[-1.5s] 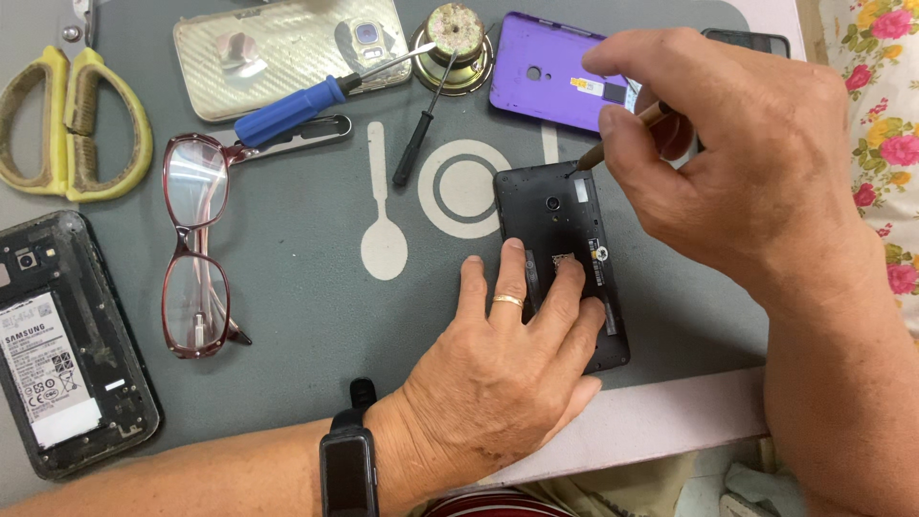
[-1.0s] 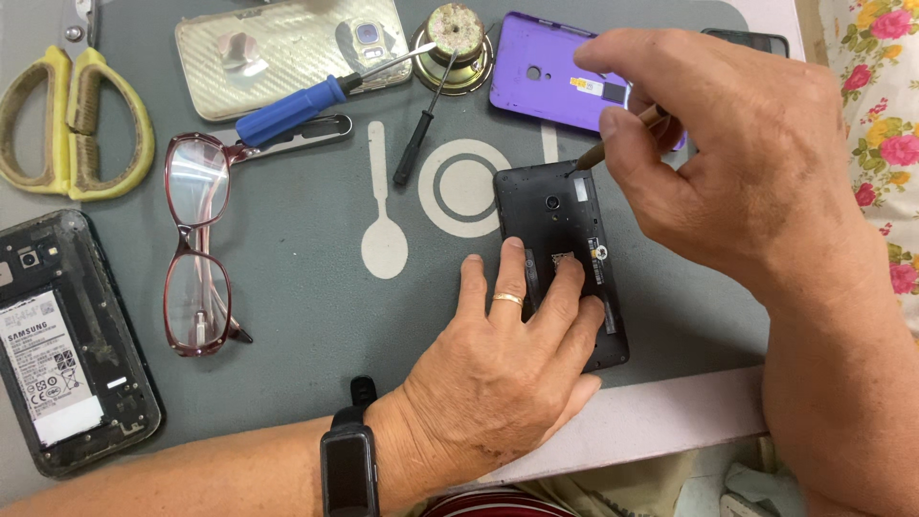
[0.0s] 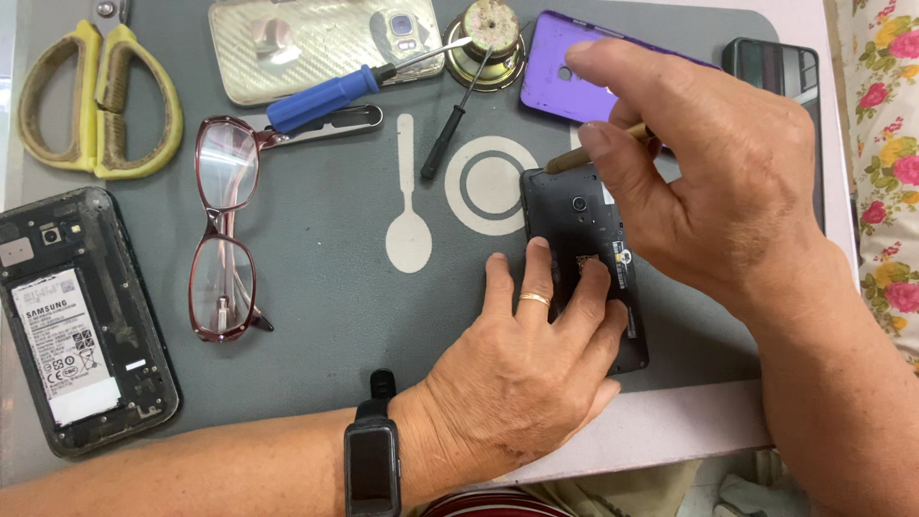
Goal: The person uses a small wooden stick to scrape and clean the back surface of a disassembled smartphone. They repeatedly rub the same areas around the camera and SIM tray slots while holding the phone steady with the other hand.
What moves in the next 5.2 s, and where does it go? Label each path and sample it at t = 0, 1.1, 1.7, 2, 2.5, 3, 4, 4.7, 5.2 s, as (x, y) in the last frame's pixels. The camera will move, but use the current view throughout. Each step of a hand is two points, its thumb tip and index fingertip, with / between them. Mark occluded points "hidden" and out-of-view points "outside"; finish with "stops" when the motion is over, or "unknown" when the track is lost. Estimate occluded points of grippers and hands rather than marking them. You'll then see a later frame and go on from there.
small brown stick-like screwdriver: (617, 139) (600, 100) (602, 113) (609, 111) (608, 116) (609, 115) (580, 144) (611, 123) (603, 120)
left hand: (621, 376)/(610, 299) (623, 379)/(615, 300) (616, 373)/(611, 298) (617, 377)/(613, 296) (616, 384)/(613, 300) (618, 377)/(612, 299) (621, 358)/(632, 309) (602, 376)/(587, 331) (593, 370)/(596, 326)
right hand: (598, 113)/(583, 62) (596, 84)/(534, 19) (608, 103)/(535, 44) (585, 87)/(553, 64) (614, 100)/(554, 77) (596, 93)/(554, 77) (601, 63)/(596, 108) (628, 128)/(556, 83) (565, 92)/(555, 74)

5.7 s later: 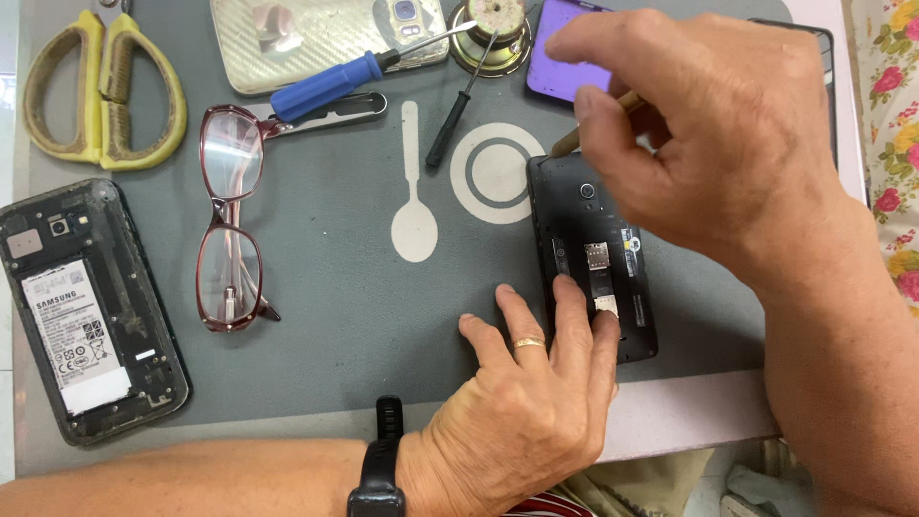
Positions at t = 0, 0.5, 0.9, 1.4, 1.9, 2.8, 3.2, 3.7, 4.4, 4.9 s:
small brown stick-like screwdriver: (623, 105) (620, 106) (618, 101) (614, 103) (614, 103) (613, 106) (614, 107) (616, 96) (570, 147) (614, 97)
left hand: (614, 361)/(602, 314) (613, 362)/(603, 314) (597, 366)/(605, 313) (598, 363)/(606, 314) (593, 365)/(600, 312) (591, 368)/(603, 312) (594, 367)/(600, 311) (593, 366)/(601, 314) (590, 367)/(607, 313) (596, 362)/(604, 316)
right hand: (623, 91)/(564, 61) (634, 107)/(552, 67) (602, 96)/(555, 27) (616, 91)/(553, 57) (627, 108)/(552, 67) (583, 88)/(556, 60) (603, 78)/(566, 33) (588, 71)/(576, 57) (580, 94)/(539, 65) (571, 79)/(555, 44)

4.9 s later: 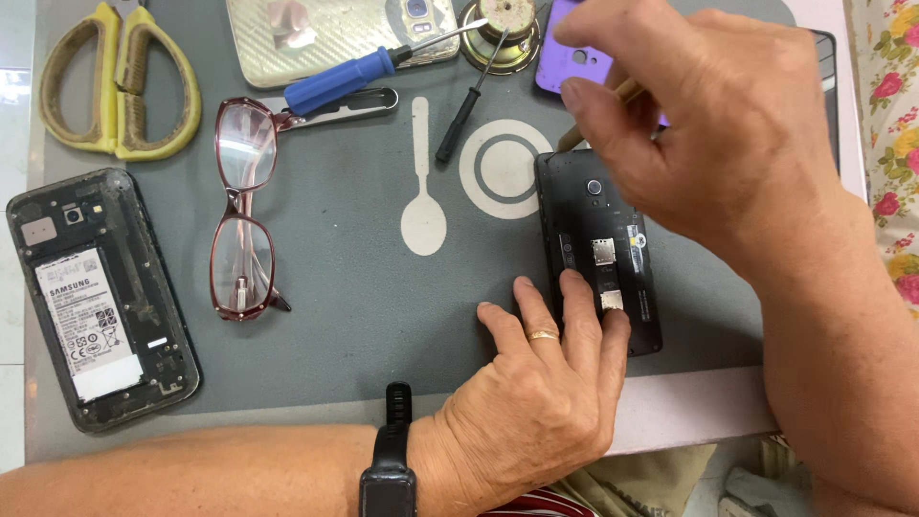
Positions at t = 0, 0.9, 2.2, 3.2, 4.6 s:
small brown stick-like screwdriver: (623, 93) (622, 97) (621, 99) (618, 102) (608, 105)
right hand: (582, 75)/(567, 40) (587, 85)/(569, 23) (596, 67)/(569, 66) (635, 108)/(546, 45) (600, 94)/(535, 30)

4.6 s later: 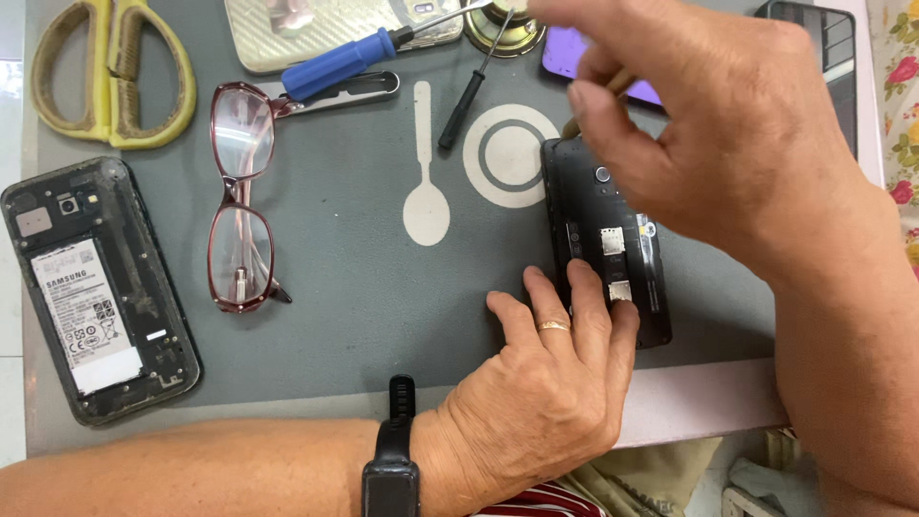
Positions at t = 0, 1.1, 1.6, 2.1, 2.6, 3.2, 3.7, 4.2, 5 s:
right hand: (610, 74)/(542, 6) (568, 94)/(555, 0) (587, 80)/(562, 26) (632, 96)/(539, 23) (612, 99)/(540, 27) (598, 83)/outside (605, 92)/(545, 6) (634, 101)/(540, 9) (595, 89)/(558, 3)

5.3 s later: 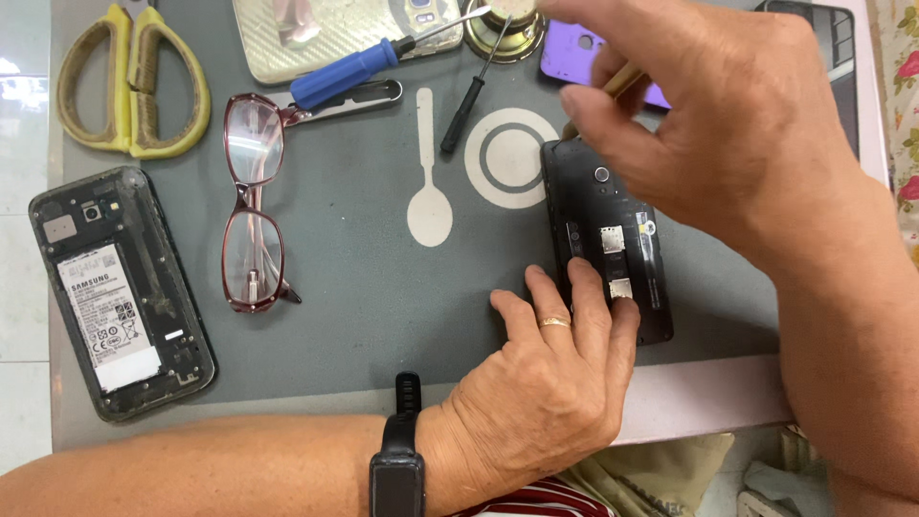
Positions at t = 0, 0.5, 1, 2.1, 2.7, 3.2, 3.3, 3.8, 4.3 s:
small brown stick-like screwdriver: (620, 82) (614, 95) (618, 87) (638, 74) (754, 142) (738, 143) (742, 141) (737, 147) (756, 142)
left hand: (614, 349)/(622, 297) (614, 350)/(618, 291) (612, 349)/(620, 294) (644, 361)/(629, 292) (593, 353)/(583, 256) (589, 354)/(579, 256) (590, 353)/(583, 258) (585, 349)/(596, 257) (584, 352)/(589, 250)
right hand: (597, 89)/(543, 13) (623, 102)/(542, 48) (601, 87)/(538, 8) (612, 75)/outside (695, 118)/(706, 60) (681, 121)/(690, 71) (688, 114)/(695, 72) (680, 127)/(691, 72) (716, 104)/(710, 74)

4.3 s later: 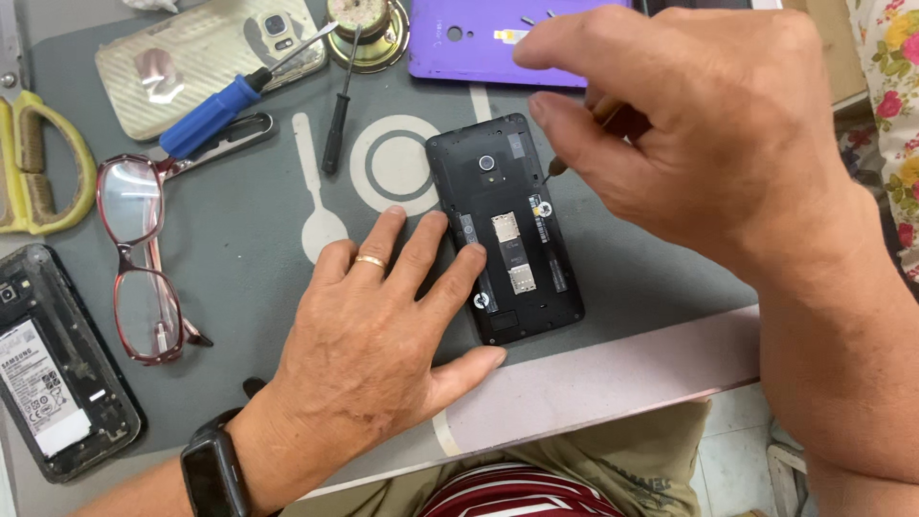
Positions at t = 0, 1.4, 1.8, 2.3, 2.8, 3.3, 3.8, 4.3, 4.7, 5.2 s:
small brown stick-like screwdriver: (600, 115) (589, 109) (583, 118) (579, 131) (586, 115) (584, 120) (586, 129) (592, 120) stops
right hand: (555, 83)/(533, 56) (536, 118)/(530, 55) (573, 113)/(504, 76) (583, 146)/(505, 103) (544, 115)/(532, 67) (572, 112)/(502, 63) (593, 129)/(499, 78) (568, 104)/(540, 94) (584, 107)/(533, 98) (584, 118)/(527, 89)

